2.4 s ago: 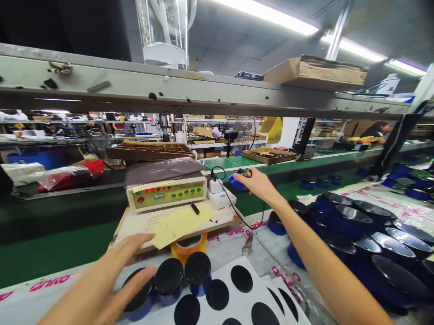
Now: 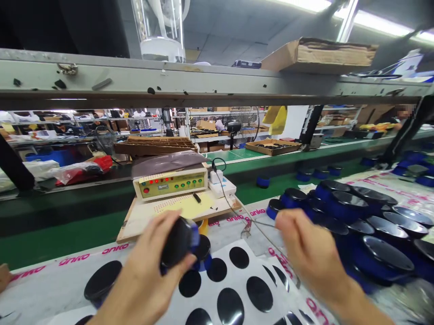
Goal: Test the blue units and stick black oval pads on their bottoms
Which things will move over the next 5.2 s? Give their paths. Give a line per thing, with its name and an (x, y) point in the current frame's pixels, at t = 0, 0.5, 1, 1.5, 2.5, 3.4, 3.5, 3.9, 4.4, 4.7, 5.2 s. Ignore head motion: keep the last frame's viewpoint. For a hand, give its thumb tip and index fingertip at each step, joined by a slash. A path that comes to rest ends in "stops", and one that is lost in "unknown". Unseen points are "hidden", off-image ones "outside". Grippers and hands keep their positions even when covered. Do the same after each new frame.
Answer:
blue unit with black base: (180, 242) (221, 245) stops
blue unit with black base: (263, 181) (259, 180) (227, 166) (194, 225) (219, 237) (222, 244) (224, 250) (224, 253) (216, 238) (250, 251) (238, 237)
black test cable with plug: (248, 218) (246, 213) (234, 191) (214, 202) (218, 203) (219, 211) (221, 213) (233, 221) (240, 220) (248, 225) (229, 220)
left hand: (185, 249)/(185, 213) (216, 259)/(225, 227) (208, 220)/(205, 193) (195, 221)/(199, 202) (224, 248)/(233, 222) (225, 251)/(244, 259) (230, 257)/(243, 242) (234, 261)/(239, 233) (219, 243)/(215, 209) (253, 259)/(257, 226) (190, 264)/(190, 231)
right hand: (274, 216)/(270, 228) (253, 167)/(257, 165) (229, 153)/(228, 169) (232, 217)/(233, 239) (236, 246)/(233, 252) (242, 262)/(231, 259) (243, 263)/(233, 264) (243, 268)/(234, 265) (250, 256)/(242, 261) (288, 209)/(278, 210) unknown

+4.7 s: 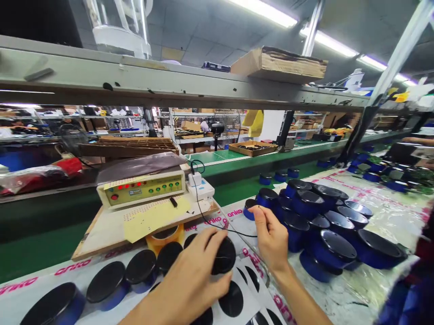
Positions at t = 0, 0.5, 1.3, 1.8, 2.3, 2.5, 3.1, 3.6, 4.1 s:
blue unit with black base: (221, 255) (215, 237) stops
blue unit with black base: (54, 309) (54, 309) (42, 313) outside outside outside (74, 304) (85, 301) (85, 301)
blue unit with black base: (108, 285) (108, 285) (101, 290) outside outside outside outside stops
blue unit with black base: (142, 269) (142, 269) (142, 269) (142, 269) (142, 269) (142, 269) (122, 270) (98, 272) outside
black test cable with plug: (220, 227) (200, 224) (165, 219) (115, 240) (125, 203) (159, 200) (174, 214) (162, 222) (127, 248)
left hand: (223, 263)/(227, 228) (155, 277)/(158, 240) (61, 309)/(56, 281) outside/(46, 285) outside outside (86, 312)/(87, 271) outside/(79, 275) (33, 315)/(11, 317)

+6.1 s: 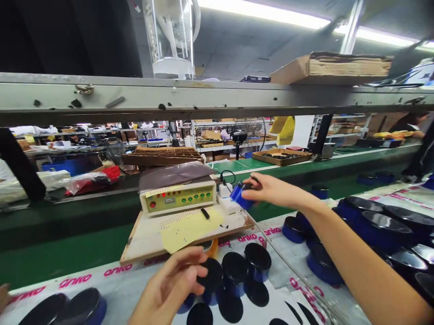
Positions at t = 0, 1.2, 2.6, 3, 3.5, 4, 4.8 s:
blue unit with black base: (242, 194) (187, 281) (259, 271) stops
blue unit with black base: hidden hidden hidden (295, 209) (174, 287) (179, 296) (174, 290)
black test cable with plug: (234, 181) (221, 236) (254, 248) (255, 239) (214, 227) (227, 235) (217, 233)
left hand: (191, 258)/(201, 247) (196, 302)/(179, 248) (156, 315)/(164, 250) (182, 288)/(190, 259) (168, 277)/(178, 244) (170, 267)/(182, 249) (183, 298)/(191, 279)
right hand: (240, 196)/(244, 192) (218, 291)/(223, 317) (281, 215)/(286, 212) (284, 208)/(293, 207) (222, 263)/(225, 291) (213, 308)/outside (205, 284)/(198, 294)

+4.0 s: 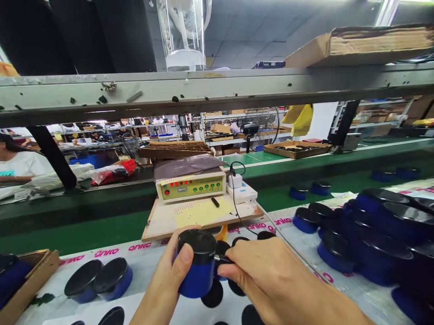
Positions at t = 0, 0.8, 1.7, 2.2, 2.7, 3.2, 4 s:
blue unit with black base: (221, 253) (221, 253) (221, 253) (221, 253) (219, 264) (197, 288) (143, 262)
blue unit with black base: (241, 243) (241, 243) (241, 243) (241, 243) hidden hidden (242, 261)
blue unit with black base: (175, 273) (175, 273) (175, 273) (175, 273) (171, 284) (165, 290) (165, 290)
blue unit with black base: (197, 263) (192, 256) (171, 238) (245, 319) stops
black test cable with plug: (238, 215) (229, 215) (226, 210) (229, 205) (229, 207) (220, 215) (226, 207)
left hand: (188, 238)/(197, 229) (200, 265)/(207, 246) (180, 255)/(176, 214) (191, 303)/(198, 251) (181, 295)/(181, 257) (207, 309)/(201, 246) (149, 267)/(143, 244)
right hand: (227, 268)/(241, 288) (218, 256)/(212, 265) (239, 248)/(244, 259) (227, 238)/(237, 235) (222, 265)/(227, 256) (203, 279)/(207, 273) (232, 231)/(239, 231)

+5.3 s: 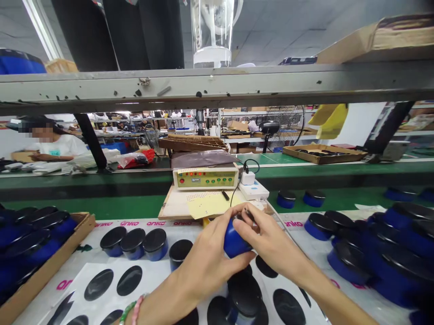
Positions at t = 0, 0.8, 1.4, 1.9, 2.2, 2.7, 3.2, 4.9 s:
blue unit with black base: (237, 237) (177, 226) (177, 235) stops
blue unit with black base: (181, 255) (181, 255) (213, 255) (222, 260) stops
blue unit with black base: hidden (212, 251) (244, 245) (248, 244) stops
blue unit with black base: (244, 296) (244, 296) (244, 296) (247, 295) (248, 272) stops
blue unit with black base: hidden hidden (279, 199) (279, 199) (279, 199) (269, 202) (223, 224) (230, 220)
black test cable with plug: (234, 192) (236, 200) (238, 203) (270, 213) (279, 215) (253, 180) (252, 196) hidden
left hand: (250, 254)/(238, 206) (184, 231)/(177, 216) (210, 276)/(216, 238) outside/(259, 271) (248, 281)/(255, 247) (237, 225)/(243, 210) (215, 204)/(228, 203) (234, 236)/(222, 197)
right hand: (236, 218)/(248, 227) (211, 248)/(222, 242) (240, 243)/(247, 234) (309, 167)/(323, 179) (290, 182)/(294, 181) (261, 192)/(278, 196) (255, 225)/(257, 248) unknown

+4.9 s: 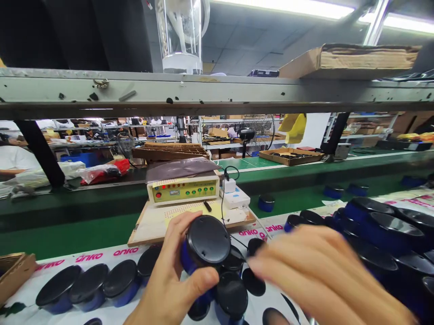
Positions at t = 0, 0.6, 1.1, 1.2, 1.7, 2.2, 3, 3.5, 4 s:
blue unit with black base: (197, 302) (197, 302) (197, 302) (197, 302) (197, 302) (197, 302) (195, 278) stops
blue unit with black base: (233, 260) (233, 260) (233, 260) (233, 260) (233, 260) (233, 260) (223, 255) (219, 247) (188, 244)
blue unit with black base: (205, 246) (205, 245) (198, 244) (198, 256) (192, 318) (207, 320) outside stops
black test cable with plug: hidden (219, 205) (220, 211) (226, 220) (251, 232) (259, 232) (230, 214) (226, 199) (211, 223)
left hand: (210, 267)/(198, 216) (196, 270)/(217, 283) (192, 256)/(203, 224) (198, 269)/(206, 221) (170, 320)/(191, 283) (194, 308)/(209, 273) (198, 296)/(204, 252) (222, 284)/(209, 229) (196, 256)/(192, 211)

